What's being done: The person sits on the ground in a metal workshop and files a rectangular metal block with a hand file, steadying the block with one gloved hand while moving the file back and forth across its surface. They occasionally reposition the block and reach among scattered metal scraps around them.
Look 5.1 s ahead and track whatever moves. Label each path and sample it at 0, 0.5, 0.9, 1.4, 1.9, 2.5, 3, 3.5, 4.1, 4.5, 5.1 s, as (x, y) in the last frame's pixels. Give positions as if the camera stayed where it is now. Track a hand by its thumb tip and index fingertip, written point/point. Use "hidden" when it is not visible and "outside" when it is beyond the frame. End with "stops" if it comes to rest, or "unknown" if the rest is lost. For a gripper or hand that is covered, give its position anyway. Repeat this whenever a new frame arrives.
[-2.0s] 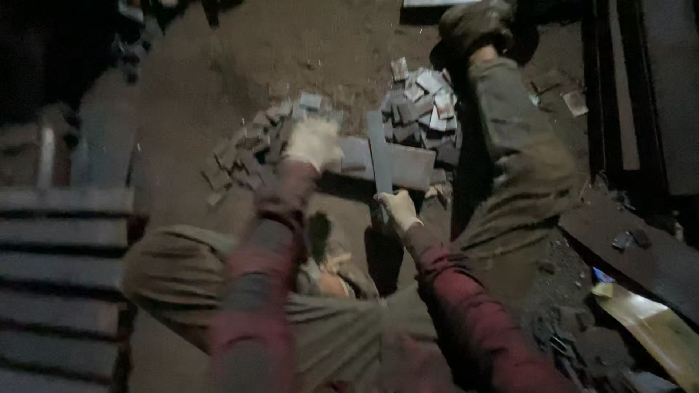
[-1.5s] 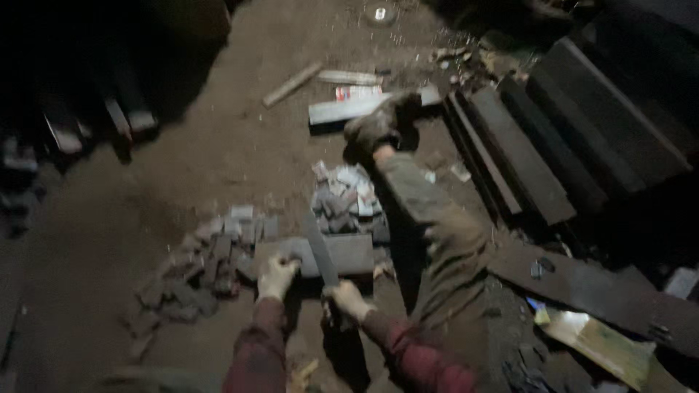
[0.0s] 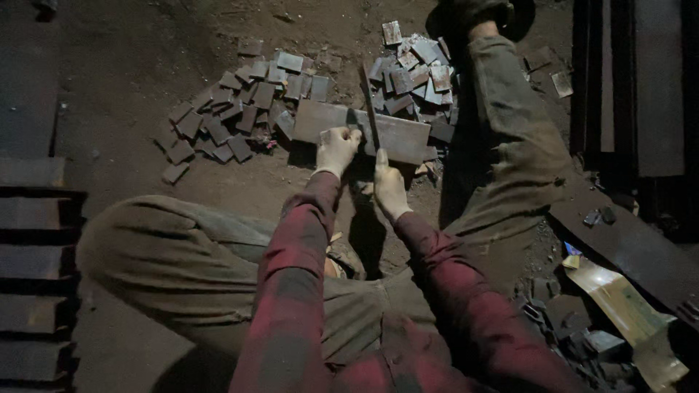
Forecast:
long flat metal file: (370, 118) (371, 127) (388, 125) (390, 164) (380, 158) (387, 133) (388, 131) (378, 128) (362, 129) stops
small rectangular metal plate: (353, 129) (350, 138) (341, 122) (307, 111) hidden hidden hidden hidden hidden hidden hidden
small rectangular metal plate: hidden hidden hidden hidden hidden (314, 104) (331, 126) (344, 133) stops
left hand: (358, 130)/(350, 138) (353, 128)/(346, 134) (340, 117)/(333, 112) (318, 110)/(307, 103) (280, 102)/(252, 98) (314, 98)/(306, 93) (338, 120)/(328, 128) (352, 124)/(344, 135) (351, 127)/(348, 139) (349, 122)/(345, 132) (344, 114)/(342, 132)
right hand: (382, 149)/(375, 181) (381, 155)/(369, 191) (391, 146)/(367, 177) (389, 177)/(365, 199) (383, 170)/(353, 191) (382, 154)/(350, 177) (384, 148)/(353, 176) (379, 149)/(362, 186) (372, 152)/(353, 191) stops

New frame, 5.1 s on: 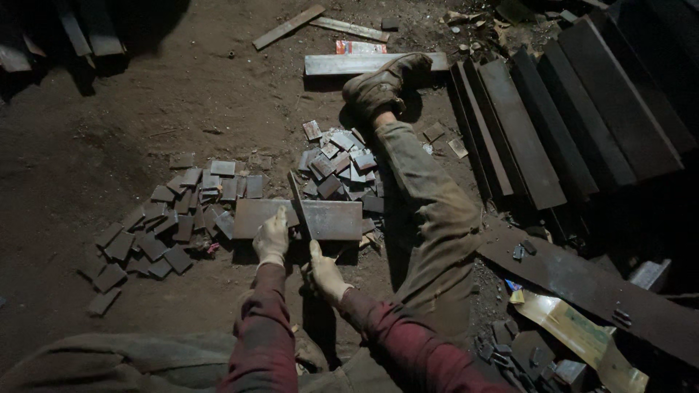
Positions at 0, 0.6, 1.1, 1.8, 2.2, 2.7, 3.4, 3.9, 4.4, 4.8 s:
long flat metal file: (300, 213) (326, 165) (320, 169) (316, 168) (308, 205) (307, 208) (308, 205) (306, 204) (306, 206) (297, 206)
right hand: (313, 236)/(302, 271) (324, 228)/(326, 232) (325, 226)/(328, 233) (321, 226)/(323, 235) (321, 223)/(324, 258) (317, 226)/(320, 258) (320, 226)/(311, 264) (315, 224)/(307, 263) (322, 227)/(320, 262) (315, 230)/(321, 255)

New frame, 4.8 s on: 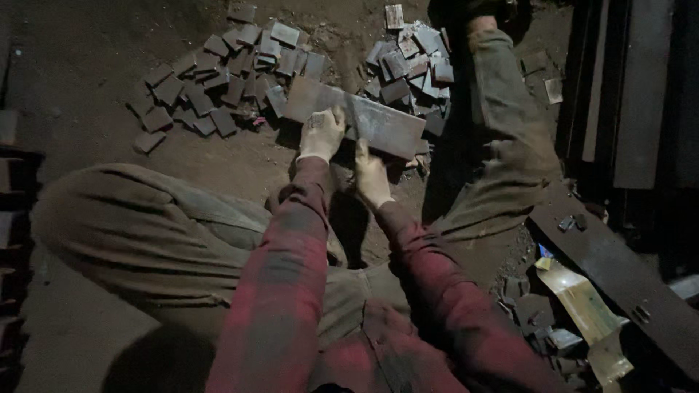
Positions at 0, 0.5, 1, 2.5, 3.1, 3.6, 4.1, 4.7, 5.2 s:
long flat metal file: (354, 104) (362, 101) (366, 88) (384, 128) (388, 118) (351, 106) (351, 114) (353, 109) (361, 101)
small rectangular metal plate: hidden hidden hidden hidden (312, 100) (311, 100) (328, 101) (331, 111) (340, 113)
left hand: (340, 104)/(337, 117) (340, 106)/(336, 120) (344, 108)/(340, 120) (298, 43)/(286, 32) (311, 65)/(315, 56) (332, 104)/(318, 83) (348, 103)/(333, 86) (338, 107)/(331, 112) (345, 112)/(338, 118)
right hand: (366, 135)/(362, 163) (366, 133)/(365, 154) (358, 144)/(360, 146) (386, 134)/(354, 156) (377, 139)/(356, 169) (347, 144)/(347, 167) (339, 156)/(344, 161) (350, 146)/(349, 171) (357, 147)/(359, 167)

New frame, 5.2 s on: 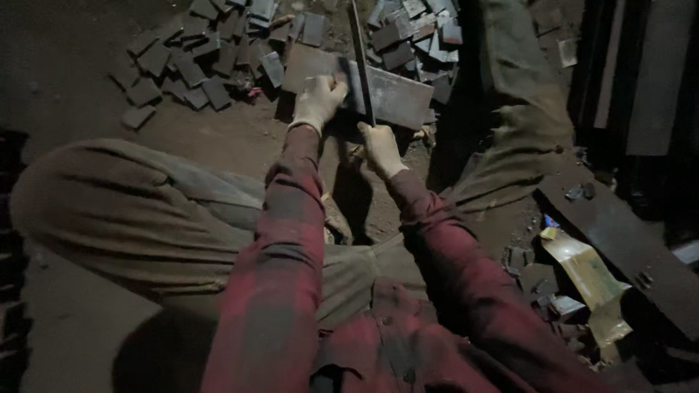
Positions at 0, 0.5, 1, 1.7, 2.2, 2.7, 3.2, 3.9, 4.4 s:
long flat metal file: (363, 68) (369, 64) (376, 56) (429, 71) (363, 83) (364, 85) (371, 51) (399, 58) (443, 49)
small rectangular metal plate: (340, 82) (342, 79) (344, 86) (346, 87) (306, 67) (334, 75) (331, 88) (337, 87) (378, 45)
left hand: (346, 80)/(338, 87) (349, 80)/(341, 89) (348, 80)/(342, 88) (350, 82)/(342, 93) (335, 82)/(316, 58) (342, 65)/(333, 63) (334, 72)/(330, 80) (334, 74)/(331, 93) (378, 47)/(370, 39)
right hand: (360, 118)/(362, 139) (361, 112)/(364, 128) (366, 100)/(368, 116) (394, 91)/(386, 104) (363, 123)/(356, 147) (356, 126)/(354, 131) (372, 110)/(377, 114) (369, 119)/(376, 103) (403, 99)/(425, 83)

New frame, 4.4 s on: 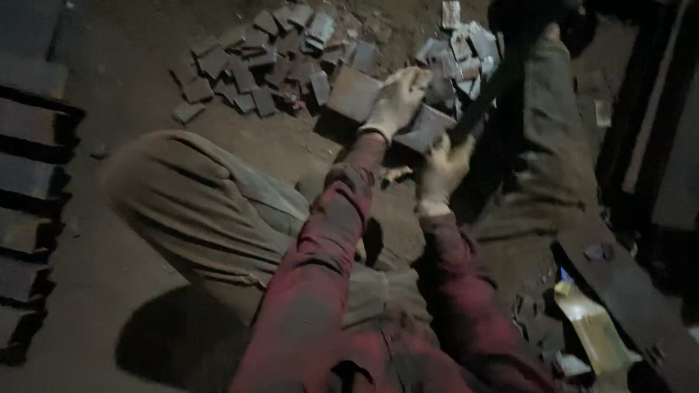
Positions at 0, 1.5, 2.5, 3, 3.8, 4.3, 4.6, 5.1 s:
long flat metal file: (486, 96) (410, 109) (399, 102) (392, 112) (425, 139) (423, 138) (421, 106) (399, 98)
small rectangular metal plate: hidden (370, 110) (372, 108) (375, 104) (363, 117) (383, 118) (384, 124) (383, 126)
left hand: (422, 81)/(415, 72) (379, 102)/(372, 111) (378, 98)/(373, 110) (388, 100)/(380, 97) (374, 128)/(368, 110) (398, 115)/(388, 112) (388, 110)/(383, 122) (387, 115)/(380, 131)
right hand: (439, 135)/(463, 124) (396, 135)/(395, 129) (392, 132)/(395, 145) (382, 158)/(382, 164) (410, 175)/(403, 191) (434, 154)/(400, 174) (428, 140)/(409, 169) (406, 136)/(399, 155)

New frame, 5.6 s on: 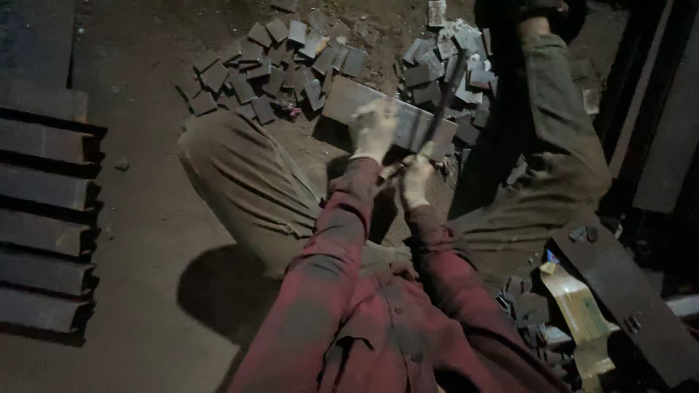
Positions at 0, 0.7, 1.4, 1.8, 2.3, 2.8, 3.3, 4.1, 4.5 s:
long flat metal file: (442, 107) (398, 111) (396, 105) (413, 84) (441, 88) (483, 103) (416, 120) (426, 114) (439, 103)
small rectangular metal plate: hidden hidden (373, 97) (381, 111) (382, 112) (380, 113) (379, 114) stops
left hand: (392, 99)/(388, 105) (326, 29)/(301, 20) (384, 99)/(376, 99) (384, 99)/(377, 107) (384, 104)/(379, 110) (385, 101)/(377, 108) (382, 102)/(376, 111) (380, 108)/(374, 114) (380, 110)/(375, 115)
right hand: (429, 140)/(405, 160) (400, 143)/(383, 173) (399, 137)/(385, 172) (412, 131)/(397, 145) (419, 125)/(408, 131) (418, 131)/(405, 134) (423, 136)/(406, 144) (405, 128)/(397, 136) (395, 125)/(393, 146)

